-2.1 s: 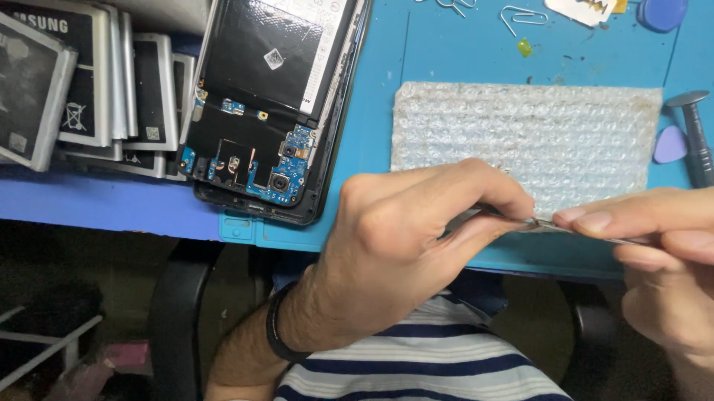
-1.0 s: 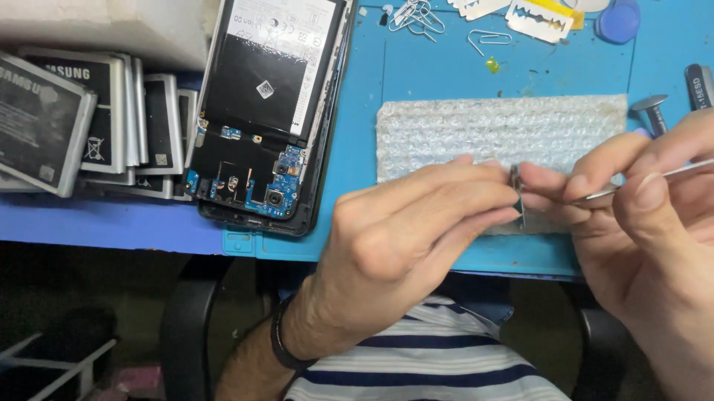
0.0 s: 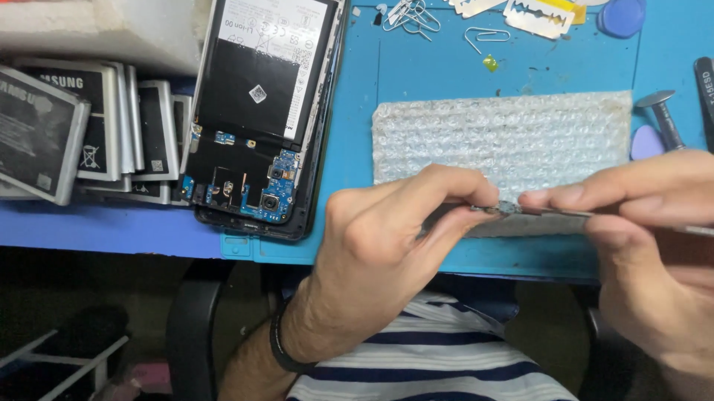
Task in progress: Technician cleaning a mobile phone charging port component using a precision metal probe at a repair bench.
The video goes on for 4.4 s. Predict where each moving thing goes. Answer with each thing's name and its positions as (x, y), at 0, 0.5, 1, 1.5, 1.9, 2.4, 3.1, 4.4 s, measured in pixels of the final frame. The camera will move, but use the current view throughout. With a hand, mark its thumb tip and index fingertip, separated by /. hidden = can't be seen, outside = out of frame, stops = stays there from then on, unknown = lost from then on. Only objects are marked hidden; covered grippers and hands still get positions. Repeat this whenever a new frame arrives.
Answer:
thin metal probe tool: (619, 221) (589, 246) (597, 247) (597, 247) (600, 251) (600, 255) (598, 259) (605, 257)
right hand: (618, 211)/(645, 204) (576, 239)/(600, 243) (560, 238)/(576, 236) (575, 223)/(565, 239) (574, 231)/(563, 242) (557, 246)/(571, 237) (558, 279)/(581, 243) (562, 232)/(550, 223)

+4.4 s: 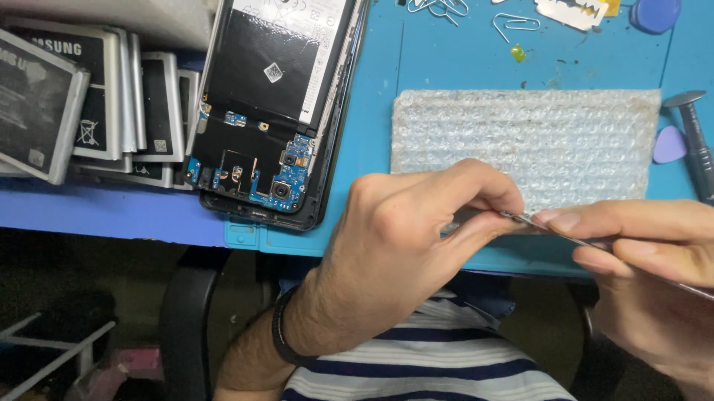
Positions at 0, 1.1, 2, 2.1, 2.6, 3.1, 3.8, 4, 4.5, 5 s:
thin metal probe tool: (623, 258) (631, 247) (628, 257) (627, 254) (627, 246) (630, 250) (631, 246) stops
left hand: (522, 211)/(508, 208) (531, 225)/(512, 216) (533, 213)/(512, 211) (525, 211)/(508, 210) (527, 216)/(508, 210) (530, 218)/(509, 209) (531, 213)/(502, 211) (532, 221)/(500, 210) (532, 217)/(502, 211) (533, 223)/(502, 209)
right hand: (579, 232)/(565, 223) (605, 241)/(592, 249) (600, 249)/(622, 252) (604, 248)/(624, 243) (607, 243)/(621, 231) (608, 235)/(593, 242) (606, 234)/(620, 227) (605, 230)/(613, 231) (599, 225)/(575, 240) (618, 233)/(584, 233)

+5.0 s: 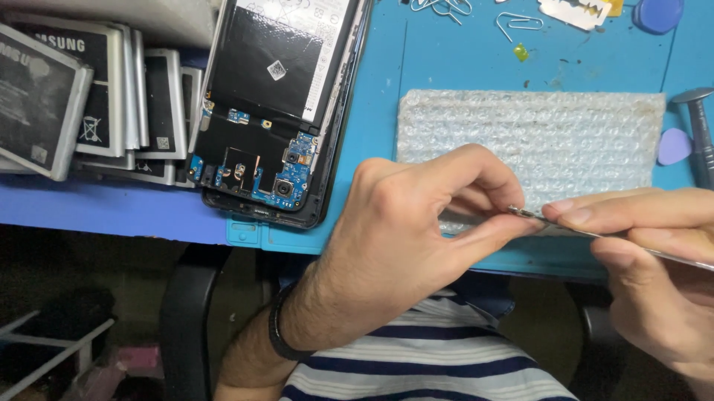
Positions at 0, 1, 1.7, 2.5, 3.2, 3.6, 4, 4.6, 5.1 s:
small charging port circuit board: (525, 213) (524, 214) (527, 215) (526, 213) (521, 220) (517, 231) (515, 248) (524, 246) (528, 230)
thin metal probe tool: (636, 247) (635, 249) (636, 253) (635, 251) (628, 254) (627, 252) (629, 226) (651, 200) (633, 255)
left hand: (535, 226)/(504, 211) (536, 222)/(503, 214) (538, 227)/(507, 212) (531, 216)/(507, 208) (523, 219)/(507, 215) (524, 233)/(506, 232) (523, 262)/(511, 249) (528, 258)/(508, 249) (539, 239)/(512, 231)
right hand: (621, 236)/(587, 235) (609, 233)/(588, 235) (613, 234)/(574, 222) (615, 230)/(578, 229) (609, 240)/(621, 236) (601, 264)/(626, 241) (598, 225)/(611, 207) (646, 179)/(600, 194) (608, 244)/(623, 240)

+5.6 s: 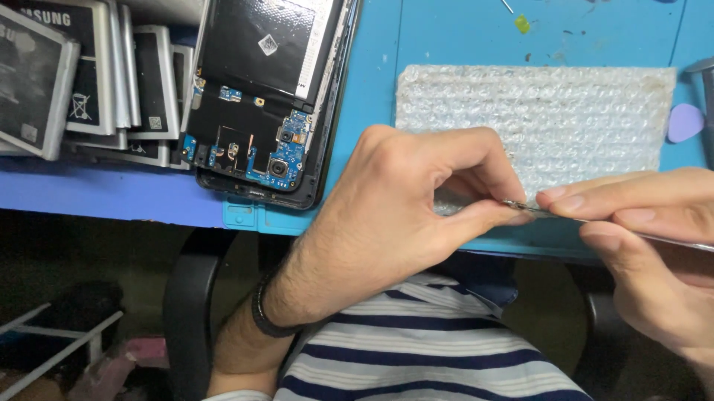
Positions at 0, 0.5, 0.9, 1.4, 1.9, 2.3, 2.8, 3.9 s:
thin metal probe tool: (636, 234) (630, 238) (635, 234) (666, 221) (681, 145) (662, 160) (669, 153) (632, 237)
right hand: (607, 227)/(630, 216) (596, 231)/(612, 215) (614, 231)/(625, 217) (653, 224)/(671, 204) (589, 90)/(623, 108) (580, 111)/(613, 114) (582, 118)/(593, 117) (603, 221)/(598, 217)

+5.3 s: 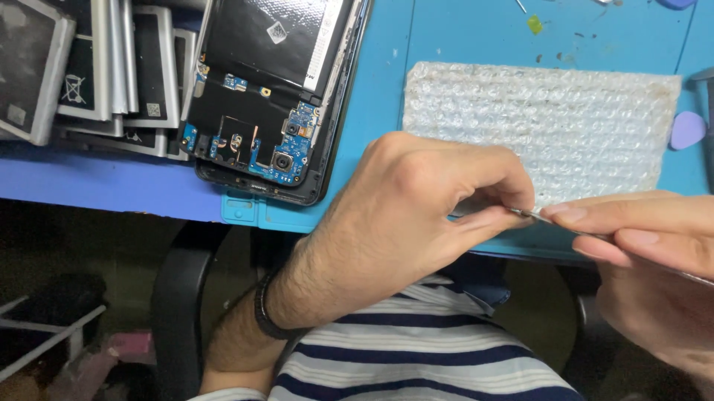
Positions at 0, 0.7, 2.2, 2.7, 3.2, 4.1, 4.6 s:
thin metal probe tool: (630, 252) (643, 243) (641, 253) (636, 253) (632, 247) (625, 255) (623, 248)
left hand: (527, 213)/(511, 212) (524, 220)/(525, 220) (545, 218)/(522, 211) (527, 211)/(512, 210) (541, 217)/(514, 211) stops
right hand: (585, 263)/(631, 231) (572, 254)/(577, 257) (592, 234)/(619, 241) (588, 235)/(614, 229) (624, 248)/(643, 229) (592, 240)/(608, 247) (596, 236)/(608, 240)

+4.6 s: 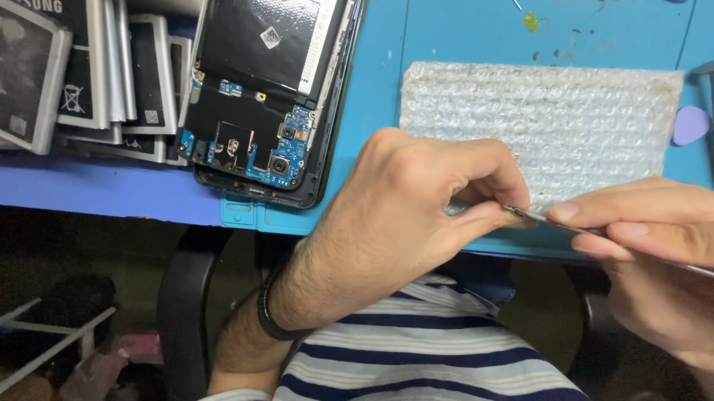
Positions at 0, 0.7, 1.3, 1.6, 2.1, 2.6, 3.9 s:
thin metal probe tool: (625, 246) (644, 242) (625, 261) (622, 262) (622, 268) (618, 265) (617, 263)
left hand: (535, 220)/(511, 212) (539, 215)/(514, 207) (536, 213)/(511, 208) (533, 213)/(506, 212) (531, 210)/(505, 213) (525, 208)/(505, 213) (518, 210)/(496, 215)
right hand: (597, 234)/(609, 239) (632, 236)/(651, 240) (565, 240)/(614, 240) (567, 249)/(610, 241) (584, 258)/(600, 251) (599, 259)/(567, 228) (574, 285)/(611, 246)

